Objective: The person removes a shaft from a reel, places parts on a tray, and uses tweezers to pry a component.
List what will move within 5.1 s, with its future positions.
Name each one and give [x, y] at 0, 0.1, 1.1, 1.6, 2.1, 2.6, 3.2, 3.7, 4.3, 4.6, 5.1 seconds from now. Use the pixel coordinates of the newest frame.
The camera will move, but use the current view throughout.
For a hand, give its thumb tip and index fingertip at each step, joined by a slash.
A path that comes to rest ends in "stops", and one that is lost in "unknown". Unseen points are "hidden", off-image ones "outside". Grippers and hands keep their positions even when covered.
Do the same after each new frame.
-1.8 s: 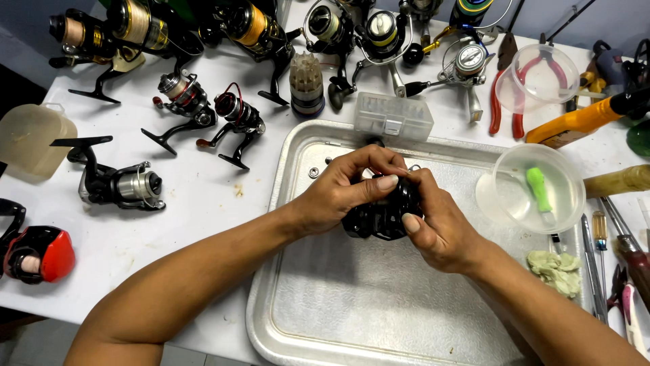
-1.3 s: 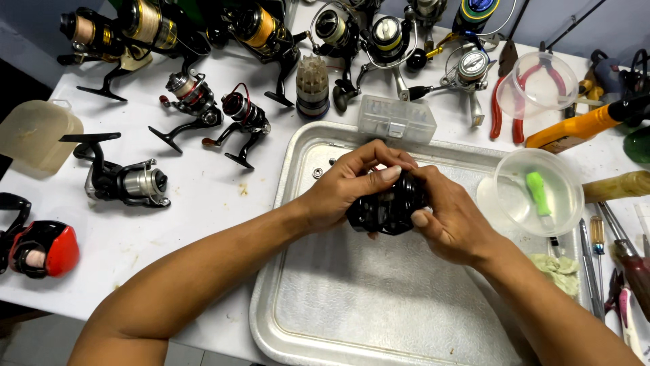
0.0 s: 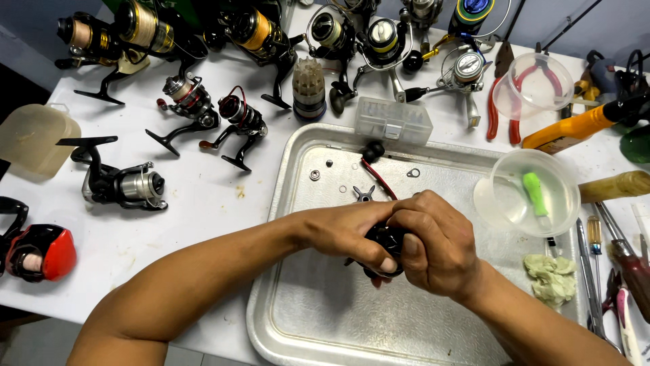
black baitcasting reel body: [384, 247] [383, 247] [399, 218] [399, 215] [396, 215] [390, 236] [391, 241] [403, 253] [395, 240] [394, 229] [345, 148]
black oval reel side cover: [398, 240] [397, 240] [416, 211] [412, 207] [412, 203] [410, 239] [410, 240] [401, 196] [332, 183] stops
left hand: [397, 266]/[419, 243] [394, 267]/[417, 245] [406, 252]/[416, 197] [405, 229]/[405, 191] [396, 238]/[405, 186] [393, 270]/[416, 233] [391, 274]/[408, 252] [403, 278]/[411, 267] [389, 289]/[427, 227] [391, 274]/[428, 206] [344, 161]/[368, 113]
right hand: [409, 243]/[388, 222] [410, 241]/[387, 224] [423, 218]/[427, 188] [392, 218]/[414, 212] [403, 220]/[421, 206] [408, 270]/[404, 216] [404, 273]/[402, 222] [425, 243]/[433, 222] [472, 188]/[454, 196] [461, 185]/[443, 194] [392, 195]/[393, 177]

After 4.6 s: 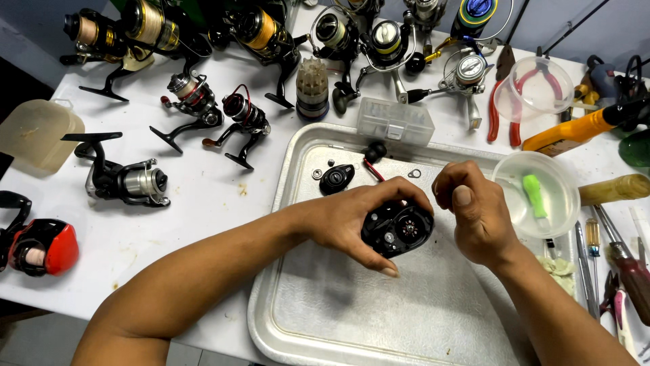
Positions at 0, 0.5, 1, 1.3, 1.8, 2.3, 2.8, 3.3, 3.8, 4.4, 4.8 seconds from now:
black baitcasting reel body: [396, 228] [349, 147] [332, 136] [330, 135] [333, 138] [394, 214] [392, 223] [393, 235] [392, 222] [387, 215] [381, 207]
black oval reel side cover: [336, 179] [336, 179] [330, 184] [335, 182] [396, 181] [461, 206] [466, 218] [463, 238] [445, 250] [439, 236] [433, 222]
left hand: [392, 272]/[429, 205] [348, 159]/[371, 113] [317, 121]/[354, 101] [310, 119]/[350, 100] [319, 125]/[353, 102] [406, 257]/[434, 189] [410, 265]/[434, 173] [412, 272]/[445, 203] [418, 263]/[435, 222] [418, 253]/[426, 214] [412, 237]/[416, 196]
right hand: [462, 185]/[444, 194] [394, 195]/[394, 176] [345, 198]/[350, 168] [346, 201]/[348, 168] [393, 203]/[388, 158] [481, 201]/[434, 181] [476, 199]/[427, 188] [463, 209]/[424, 217] [444, 225]/[421, 228] [450, 220]/[415, 224] [416, 249]/[424, 205]

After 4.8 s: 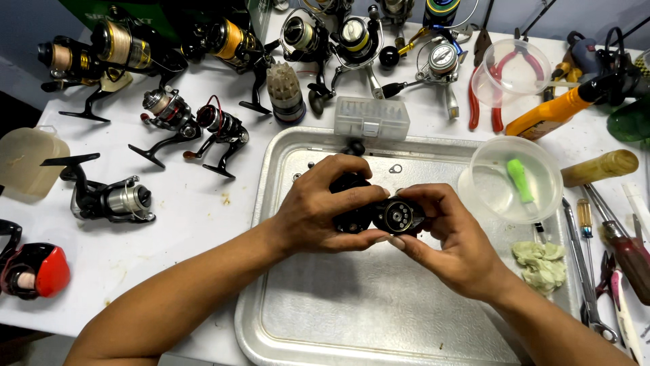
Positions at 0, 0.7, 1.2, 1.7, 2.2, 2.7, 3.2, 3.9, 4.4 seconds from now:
black baitcasting reel body: [351, 204] [351, 206] [353, 205] [328, 175] [315, 217] [326, 250] [324, 241] [322, 273] [309, 270]
black oval reel side cover: [398, 216] [398, 218] [399, 216] [435, 192] [392, 206] [405, 200] [405, 199] [398, 213] [397, 215]
left hand: [385, 232]/[385, 191] [387, 235]/[384, 196] [387, 230]/[387, 193] [330, 175]/[350, 137] [341, 251]/[342, 191] [336, 274]/[346, 239] [335, 258]/[345, 224] [330, 318]/[349, 262] [367, 230]/[370, 200]
right hand: [394, 244]/[400, 199] [395, 242]/[403, 199] [396, 234]/[401, 195] [418, 210]/[448, 170] [386, 222]/[395, 189] [397, 215]/[406, 182] [396, 215]/[407, 182] [390, 230]/[395, 200] [389, 230]/[400, 191]

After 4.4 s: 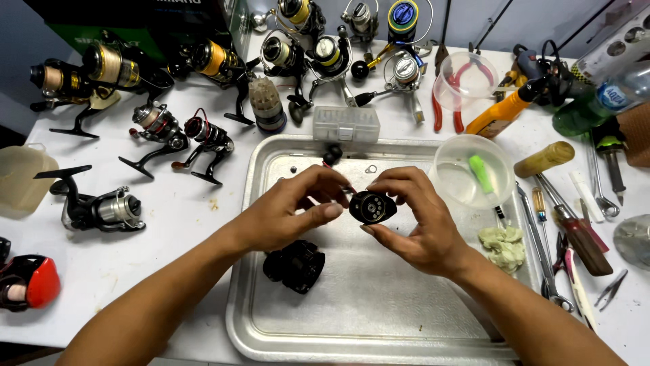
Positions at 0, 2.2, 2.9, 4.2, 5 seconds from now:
black oval reel side cover: [372, 206] [383, 220] [352, 203] [356, 213] [357, 213]
metal tweezers: [610, 290] [570, 254] [405, 210] [384, 218] [384, 221]
left hand: [345, 221]/[347, 196] [368, 241]/[397, 202] [343, 220]/[362, 189] [346, 230]/[364, 196] [350, 236]/[365, 199]
right hand: [365, 221]/[372, 185] [626, 259]/[608, 243] [397, 222]/[406, 209] [380, 232]/[387, 210] [375, 228]/[380, 220]

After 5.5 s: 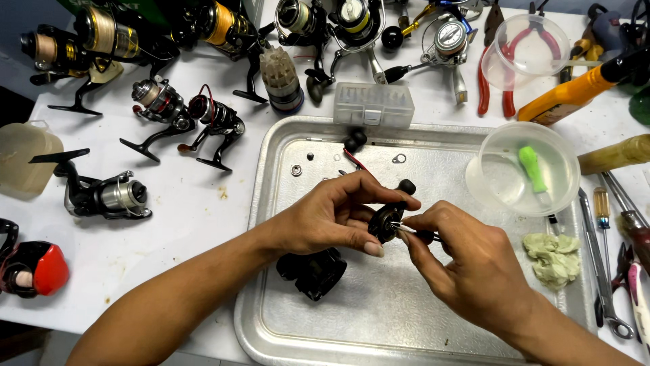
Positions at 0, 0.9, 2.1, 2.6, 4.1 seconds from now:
left hand: [376, 254]/[395, 205] [377, 253]/[396, 211] [381, 247]/[397, 206] [383, 249]/[407, 211] [382, 244]/[400, 206]

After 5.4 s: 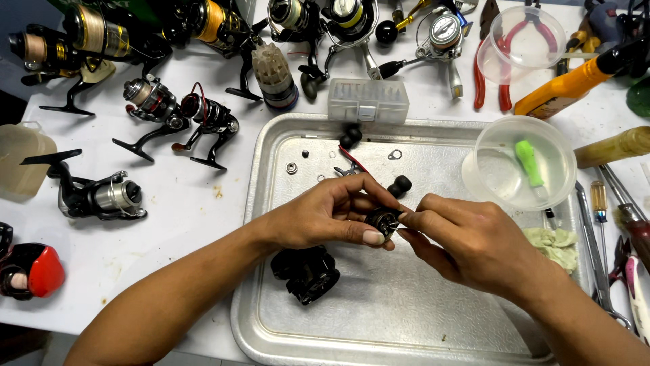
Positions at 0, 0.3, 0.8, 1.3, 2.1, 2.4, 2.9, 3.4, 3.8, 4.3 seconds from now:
black oval reel side cover: [382, 223] [382, 224] [383, 225] [355, 175] [317, 140] [317, 143] [321, 146] [329, 171] [347, 207] [352, 204]
metal tweezers: [403, 226] [403, 229] [420, 227] [452, 194] [375, 147] [376, 150] [379, 147] [398, 230] [396, 225] [408, 228]
left hand: [376, 242]/[393, 210] [376, 243]/[394, 211] [374, 247]/[397, 210] [344, 188]/[358, 160] [302, 142]/[323, 114] [308, 148]/[326, 118] [312, 152]/[329, 120] [310, 188]/[340, 142] [323, 228]/[359, 185] [336, 227]/[368, 188]
right hand: [407, 231]/[408, 221] [410, 231]/[407, 226] [410, 233]/[409, 229] [457, 203]/[455, 198] [387, 152]/[386, 145] [392, 159]/[389, 146] [393, 150]/[395, 145] [390, 239]/[408, 231] [396, 232]/[408, 225] [397, 225]/[406, 212]

